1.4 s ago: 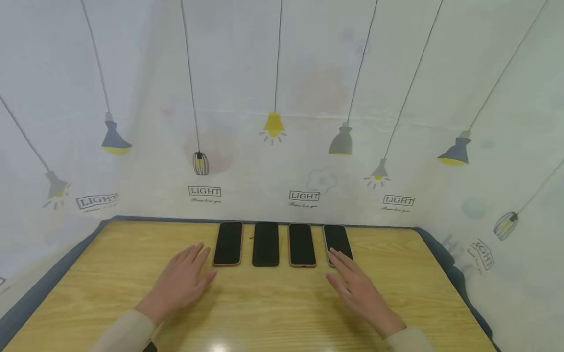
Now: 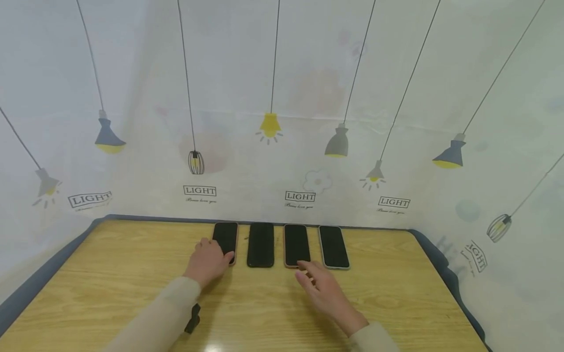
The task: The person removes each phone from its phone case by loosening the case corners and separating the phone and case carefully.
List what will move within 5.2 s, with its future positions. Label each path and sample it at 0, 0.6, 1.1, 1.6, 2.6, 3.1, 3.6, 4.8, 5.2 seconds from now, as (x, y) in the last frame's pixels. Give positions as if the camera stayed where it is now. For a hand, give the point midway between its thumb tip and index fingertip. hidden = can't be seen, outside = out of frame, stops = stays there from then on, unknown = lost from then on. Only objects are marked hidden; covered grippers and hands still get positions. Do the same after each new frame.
black-screen phone with silver edge: (225, 242) (225, 242) (224, 245) (223, 254) (252, 275) (259, 279) (266, 280) (260, 279) (253, 274)
pink phone case: (225, 243) (225, 244) (224, 246) (223, 255) (252, 275) (259, 279) (266, 280) (260, 279) (253, 274)
left hand: (225, 248) (226, 249) (223, 253) (217, 257) (243, 279) (251, 284) (257, 286) (249, 283) (243, 278)
right hand: (296, 262) (293, 262) (292, 262) (289, 263) (279, 253) (279, 253) (288, 254) (277, 249) (272, 253)

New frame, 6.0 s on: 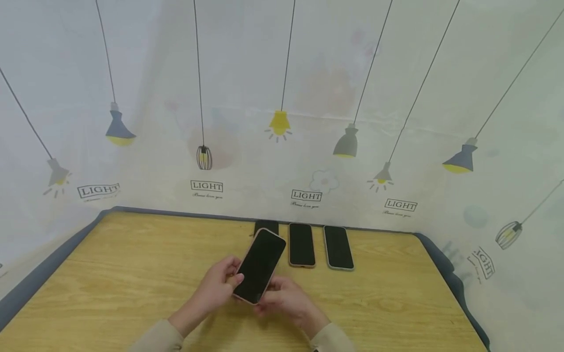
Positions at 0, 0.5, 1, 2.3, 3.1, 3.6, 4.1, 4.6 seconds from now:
pink phone case: (259, 266) (259, 269) (254, 268) (250, 264) (248, 263) (247, 263) (236, 258) (234, 258)
left hand: (247, 268) (245, 270) (243, 270) (240, 266) (240, 266) (240, 267) (236, 266) (231, 266)

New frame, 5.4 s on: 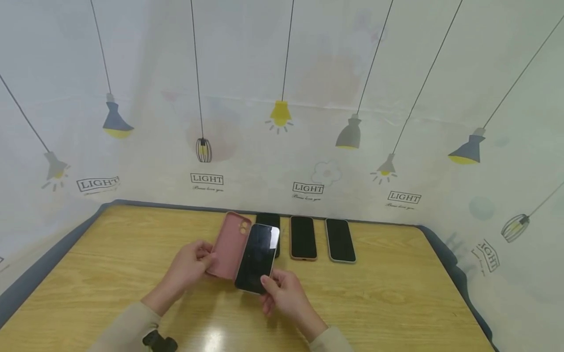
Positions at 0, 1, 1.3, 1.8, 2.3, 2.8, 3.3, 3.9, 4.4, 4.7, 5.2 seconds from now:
black-screen phone with silver edge: (258, 258) (254, 268) (251, 274) (244, 283) (236, 292) (235, 295) (235, 297) stops
pink phone case: (229, 245) (221, 234) (220, 232) (221, 230) (221, 229) (221, 230) (220, 230) (218, 231) (220, 233) stops
left hand: (220, 250) (212, 239) (212, 238) (213, 235) (214, 235) (214, 236) (213, 235) (212, 233) (212, 235) stops
right hand: (261, 277) (259, 285) (258, 290) (251, 299) (244, 305) (245, 310) (248, 307) (268, 297) (280, 290) stops

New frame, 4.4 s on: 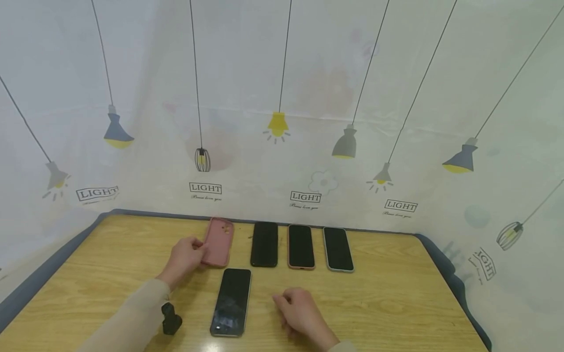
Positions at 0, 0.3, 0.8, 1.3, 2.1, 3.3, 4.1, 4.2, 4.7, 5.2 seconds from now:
left hand: (210, 244) (210, 246) (211, 246) (217, 240) (255, 245) (267, 249) (268, 251) (266, 249) (261, 242) (253, 251)
right hand: (277, 299) (280, 298) (281, 298) (283, 291) (283, 282) (290, 279) (294, 275) stops

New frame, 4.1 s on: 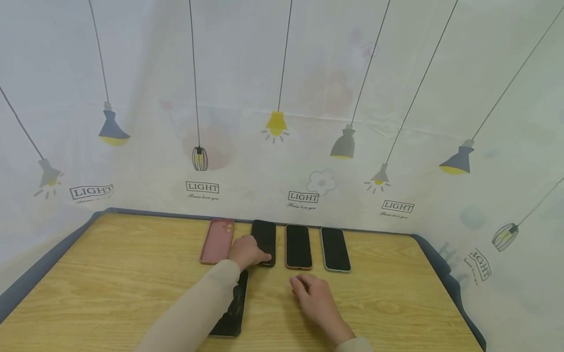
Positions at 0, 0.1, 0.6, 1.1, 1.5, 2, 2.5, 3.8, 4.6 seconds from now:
phone in black case: (264, 242) (264, 242) (264, 243) (259, 249) (260, 256) (262, 263) (266, 270) (268, 277) (267, 276)
left hand: (265, 251) (263, 250) (258, 242) (251, 252) (249, 257) (249, 266) (255, 272) (257, 280) (256, 280)
right hand: (292, 276) (292, 275) (294, 275) (293, 276) (292, 273) (290, 267) (289, 257) (286, 256) (285, 256)

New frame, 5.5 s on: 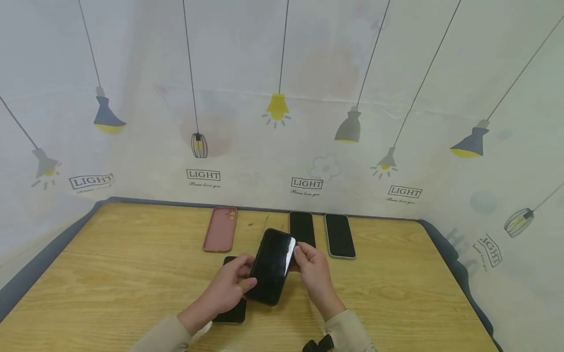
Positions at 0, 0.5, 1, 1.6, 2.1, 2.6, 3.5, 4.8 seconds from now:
left hand: (260, 268) (260, 270) (258, 268) (255, 259) stops
right hand: (290, 244) (290, 245) (290, 243) (271, 271) (269, 276) (271, 278) (269, 279) (268, 284)

